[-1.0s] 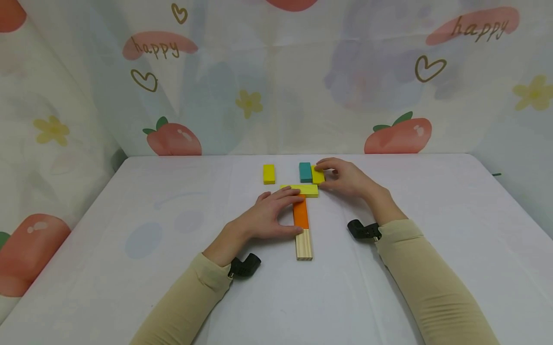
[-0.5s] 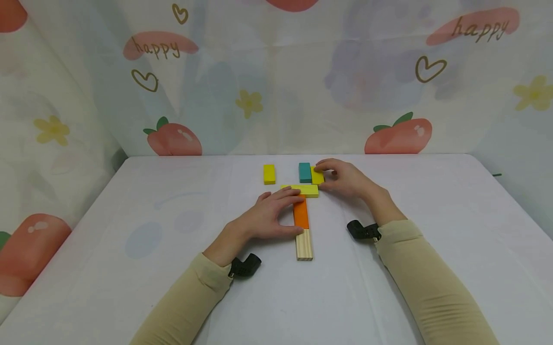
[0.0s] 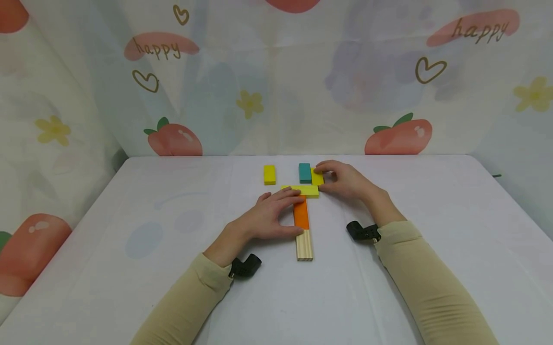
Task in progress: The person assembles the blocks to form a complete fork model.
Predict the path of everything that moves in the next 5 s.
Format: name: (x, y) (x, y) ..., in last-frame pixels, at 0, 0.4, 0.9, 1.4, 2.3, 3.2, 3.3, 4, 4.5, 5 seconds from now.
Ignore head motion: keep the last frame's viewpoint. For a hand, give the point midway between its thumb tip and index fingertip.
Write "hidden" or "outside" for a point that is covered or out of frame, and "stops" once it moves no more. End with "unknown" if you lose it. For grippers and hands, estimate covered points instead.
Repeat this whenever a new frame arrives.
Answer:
right hand: (326, 179) (327, 179) (329, 179) (328, 179) (328, 179) (329, 173) (328, 172) (317, 168) (312, 170) (311, 172)

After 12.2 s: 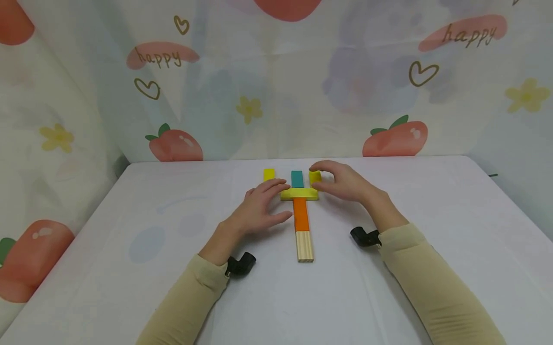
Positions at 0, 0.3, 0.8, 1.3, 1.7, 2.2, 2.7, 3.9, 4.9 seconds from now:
left hand: (301, 200) (296, 196) (290, 191) (286, 187) (284, 185) (280, 181) stops
right hand: (321, 178) (320, 181) (314, 185) (310, 188) (308, 191) (306, 193) (306, 196) unknown

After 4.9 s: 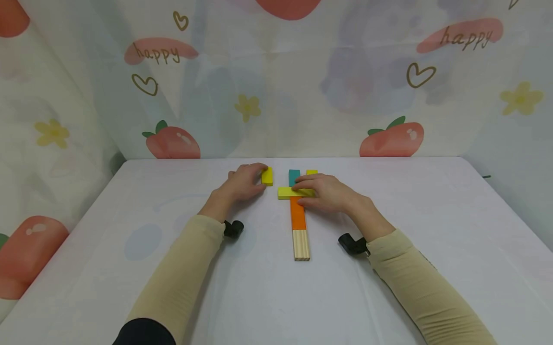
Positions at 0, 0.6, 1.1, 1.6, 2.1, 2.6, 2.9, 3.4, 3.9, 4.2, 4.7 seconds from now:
left hand: (276, 177) (277, 177) (278, 177) (281, 178) (283, 178) stops

